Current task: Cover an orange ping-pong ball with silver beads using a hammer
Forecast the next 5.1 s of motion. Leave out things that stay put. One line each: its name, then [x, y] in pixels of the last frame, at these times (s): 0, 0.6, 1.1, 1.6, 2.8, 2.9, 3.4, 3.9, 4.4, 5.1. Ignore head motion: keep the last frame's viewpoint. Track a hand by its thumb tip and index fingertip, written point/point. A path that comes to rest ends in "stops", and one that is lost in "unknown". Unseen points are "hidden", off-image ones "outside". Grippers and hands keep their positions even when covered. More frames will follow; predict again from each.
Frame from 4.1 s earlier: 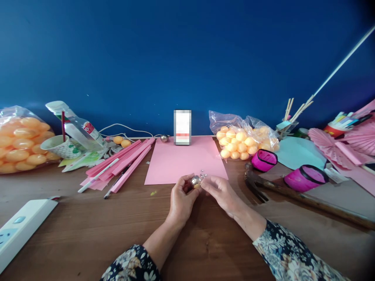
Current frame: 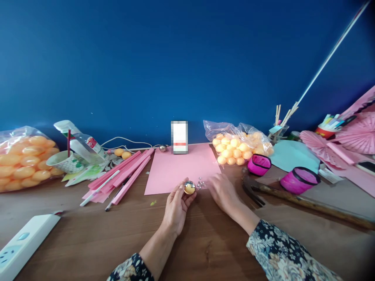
left hand: [185, 185]/[188, 179] [186, 186]/[187, 179] [186, 187]/[187, 179] [186, 186]/[187, 181] [192, 190]/[189, 179] stops
right hand: [209, 183]/[206, 183] [211, 182]/[210, 186] [211, 180]/[209, 182] [208, 180]/[207, 184] [199, 189]/[198, 190] stops

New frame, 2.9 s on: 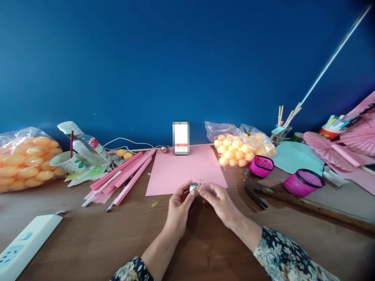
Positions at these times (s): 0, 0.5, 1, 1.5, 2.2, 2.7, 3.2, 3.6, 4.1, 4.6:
right hand: [201, 191]/[199, 192] [201, 190]/[199, 192] [201, 190]/[199, 192] [201, 190]/[199, 193] [201, 190]/[198, 193] [201, 191]/[201, 192] [200, 191]/[202, 191] [202, 188]/[202, 189] [212, 190]/[212, 185] [278, 200]/[269, 190]

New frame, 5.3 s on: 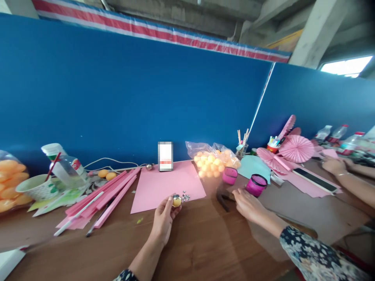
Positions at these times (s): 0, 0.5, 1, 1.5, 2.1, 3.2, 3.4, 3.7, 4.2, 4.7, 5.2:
claw hammer with wooden handle: [258, 209] [226, 215] [204, 206] [202, 212] [205, 212] stops
left hand: [173, 198]/[176, 195] [172, 197]/[173, 190] [166, 197]/[167, 190] [168, 196]/[167, 190] [169, 197]/[170, 190] stops
right hand: [241, 200]/[235, 199] [215, 206]/[213, 207] [200, 198]/[196, 208] [199, 203]/[195, 213] [200, 200]/[198, 210] [201, 198]/[199, 207] stops

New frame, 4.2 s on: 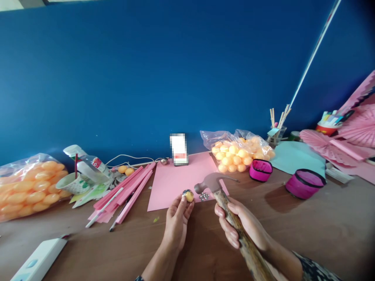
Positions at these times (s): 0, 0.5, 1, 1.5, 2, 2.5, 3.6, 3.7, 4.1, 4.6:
left hand: [184, 197]/[187, 194] [185, 198]/[185, 189] [191, 200]/[187, 190] [189, 200]/[184, 188] [191, 200]/[187, 191] [187, 199]/[185, 189] [191, 199]/[188, 196] [191, 199]/[188, 197] [187, 197]/[188, 189] [186, 197]/[193, 194]

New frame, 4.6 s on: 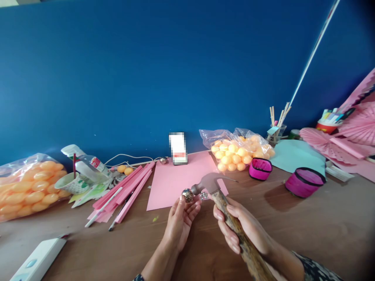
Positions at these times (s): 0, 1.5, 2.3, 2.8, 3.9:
claw hammer with wooden handle: [230, 219] [229, 219] [227, 222] [230, 218] [295, 224]
left hand: [184, 196]/[192, 194] [188, 198]/[185, 186] [191, 200]/[184, 186] [189, 199]/[186, 187] [190, 200]/[189, 190]
right hand: [223, 203]/[222, 217] [223, 204]/[222, 217] [222, 205]/[221, 219] [223, 203]/[222, 216] [265, 207]/[256, 192]

